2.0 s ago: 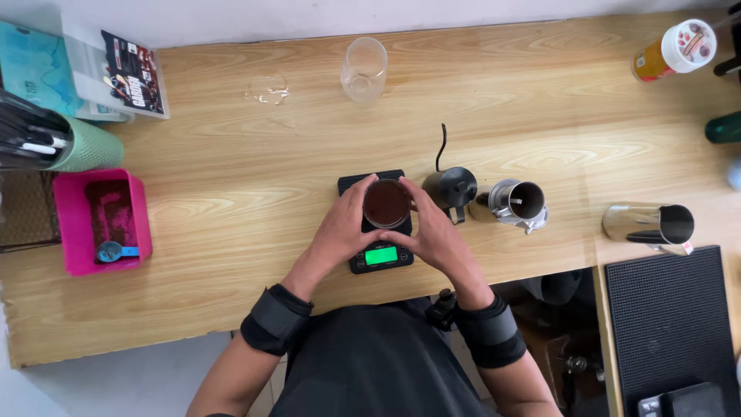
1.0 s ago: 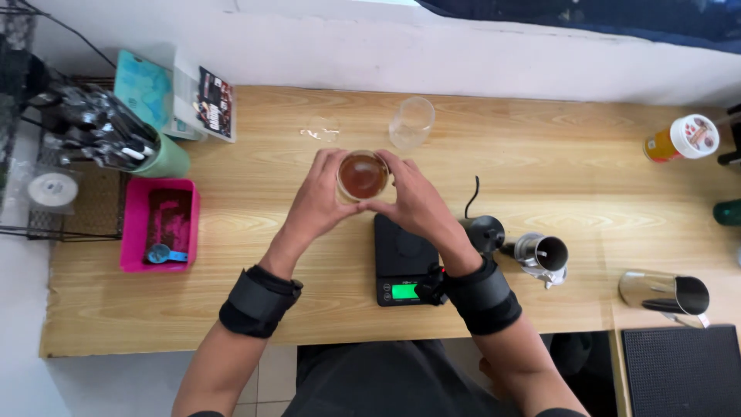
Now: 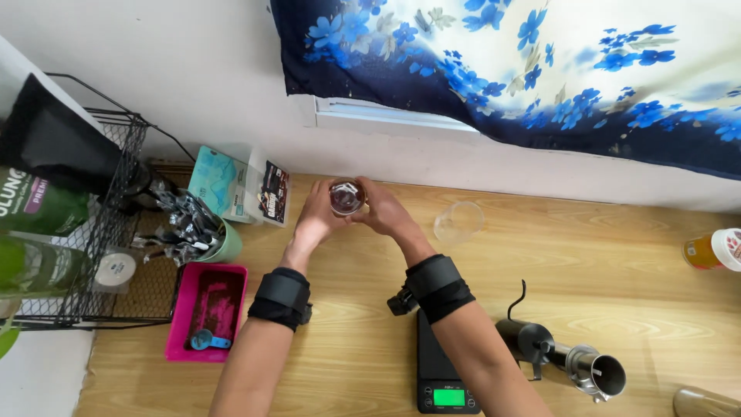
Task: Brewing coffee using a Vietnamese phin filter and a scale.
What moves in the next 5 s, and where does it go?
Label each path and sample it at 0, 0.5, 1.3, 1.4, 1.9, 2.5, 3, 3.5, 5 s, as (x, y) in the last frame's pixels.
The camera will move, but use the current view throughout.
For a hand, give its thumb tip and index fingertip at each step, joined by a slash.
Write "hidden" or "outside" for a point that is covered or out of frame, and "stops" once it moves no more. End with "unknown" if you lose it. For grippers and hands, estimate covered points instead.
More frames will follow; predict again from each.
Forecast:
glass of brown drink: (345, 198) (346, 199) (350, 223) stops
black gooseneck kettle: (527, 341) (527, 341) (527, 341) (527, 341) (527, 341) (527, 341) (514, 363) (517, 330) (551, 329)
left hand: (354, 220)/(339, 180) (353, 220)/(338, 178) (406, 263)/(403, 245) (410, 286)/(413, 272) (417, 353)/(412, 328) (492, 389)/(517, 344) (485, 377)/(523, 340) (494, 347)/(516, 306) outside/(538, 412)
right hand: (347, 223)/(355, 181) (347, 223)/(360, 175) (488, 277)/(482, 274) (532, 316)/(511, 318) outside outside/(619, 405) outside/(626, 400) outside/(623, 399) outside/(566, 416)

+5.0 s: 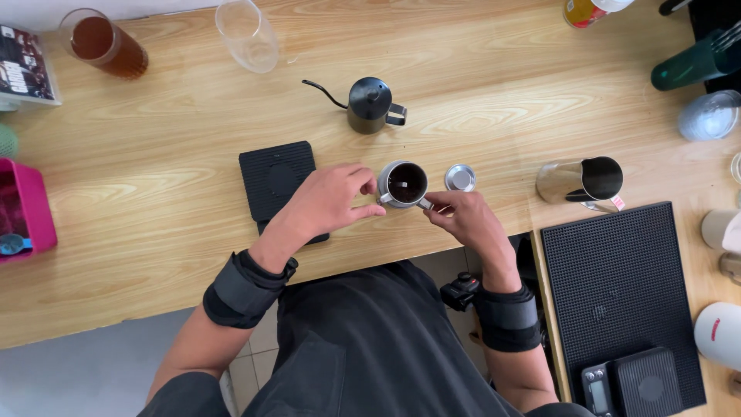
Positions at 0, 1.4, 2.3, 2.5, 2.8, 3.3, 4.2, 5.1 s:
steel phin filter cup: (404, 183) (402, 181) (399, 185) (398, 185) (400, 185) (415, 181) (517, 205) (617, 197)
perforated phin press disc with handle: (404, 184) (404, 184) (400, 185) (398, 185) (400, 184) (422, 180) (542, 203) (672, 200)
small round steel phin lid: (460, 178) (429, 157) (424, 166) stops
left hand: (384, 214)/(366, 191) (384, 206)/(373, 193) (383, 204)/(376, 197) (384, 204)/(375, 197) (385, 206)/(378, 196) (391, 202)/(384, 191) (481, 228)/(473, 215) (571, 217)/(560, 206)
right hand: (428, 210)/(425, 195) (427, 170)/(430, 154) (401, 189)/(407, 182) (401, 190)/(409, 183) (404, 190)/(411, 183) (421, 185)/(428, 178) (522, 215)/(529, 208) (616, 207)/(625, 201)

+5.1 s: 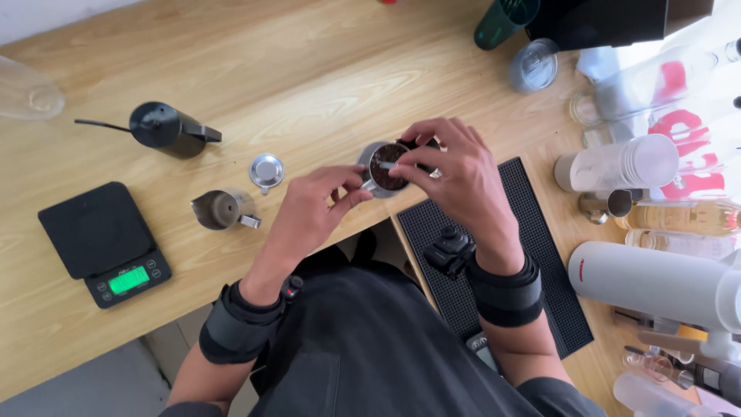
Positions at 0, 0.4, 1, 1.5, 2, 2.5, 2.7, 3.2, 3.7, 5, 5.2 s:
steel phin filter cup: (386, 167) (418, 153) (430, 140) (430, 139) (430, 135) (430, 135) (429, 134) (427, 128) (426, 127) (406, 119) (401, 122)
perforated phin press disc with handle: (389, 166) (423, 148) (443, 127) (461, 110) (479, 113) (487, 120) (482, 124) stops
left hand: (369, 194)/(359, 185) (398, 177)/(389, 168) (414, 161)/(406, 151) (414, 161)/(406, 153) (411, 161)/(404, 151) (410, 162)/(402, 149) (409, 162)/(401, 150) (406, 161)/(398, 151) (391, 155)/(396, 151) (391, 151)/(381, 144) (387, 149)/(372, 144)
right hand: (400, 175)/(405, 167) (430, 152)/(438, 141) (446, 137)/(453, 128) (462, 124)/(475, 114) (478, 127)/(491, 113) (486, 132)/(498, 121) (483, 135)/(494, 124) stops

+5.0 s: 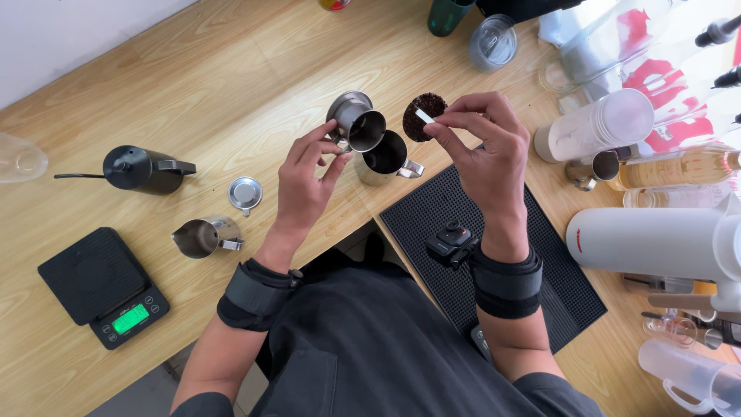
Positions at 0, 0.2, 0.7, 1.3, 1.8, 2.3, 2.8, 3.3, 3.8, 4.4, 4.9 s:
steel phin filter cup: (358, 122) (353, 125) (351, 133) (350, 132) (352, 133) (361, 137) stops
perforated phin press disc with handle: (425, 117) (425, 117) (398, 135) (390, 146) (388, 150) (397, 151) (400, 149) (403, 150) hidden hidden hidden
left hand: (350, 156)/(338, 152) (345, 155)/(329, 153) (338, 168)/(321, 164) (337, 168)/(320, 164) (337, 168)/(321, 163) (339, 165)/(328, 159) (339, 162)/(330, 155) stops
right hand: (428, 129)/(438, 115) (428, 127)/(437, 117) (404, 139)/(410, 129) (394, 143)/(400, 136) (388, 145)/(392, 139) (396, 140)/(399, 133) (405, 133)/(413, 132) stops

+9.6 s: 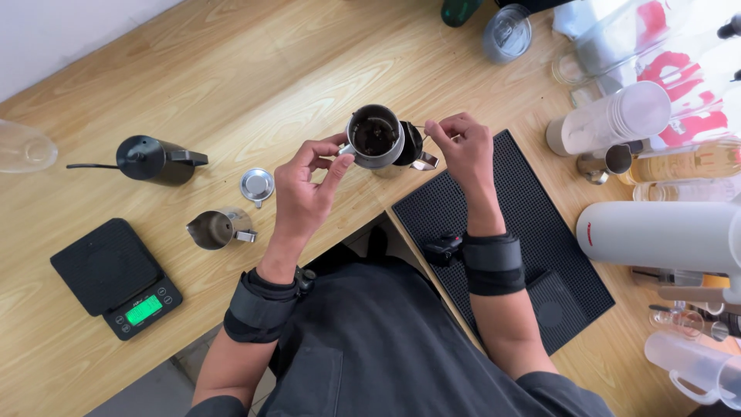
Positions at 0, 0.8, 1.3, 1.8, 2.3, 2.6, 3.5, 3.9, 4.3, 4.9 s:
perforated phin press disc with handle: (412, 139) (413, 139) (416, 138) (417, 136) (417, 137) (415, 138) (414, 139) (423, 138) (461, 176) (444, 202)
left hand: (350, 158)/(342, 152) (350, 159)/(341, 151) (351, 159)/(343, 153) (348, 158)/(341, 154) (349, 160)/(338, 154) (352, 166)/(339, 159) (353, 167)/(341, 159) (352, 166)/(339, 161) (355, 170)/(346, 164) (358, 171)/(349, 163)
right hand: (430, 124)/(435, 127) (428, 126)/(431, 133) (432, 126)/(432, 132) (433, 126)/(432, 133) (433, 126)/(431, 132) (432, 127)/(431, 133) (428, 127)/(435, 135) (441, 130)/(441, 138) (465, 173)/(475, 169) (445, 204)/(453, 201)

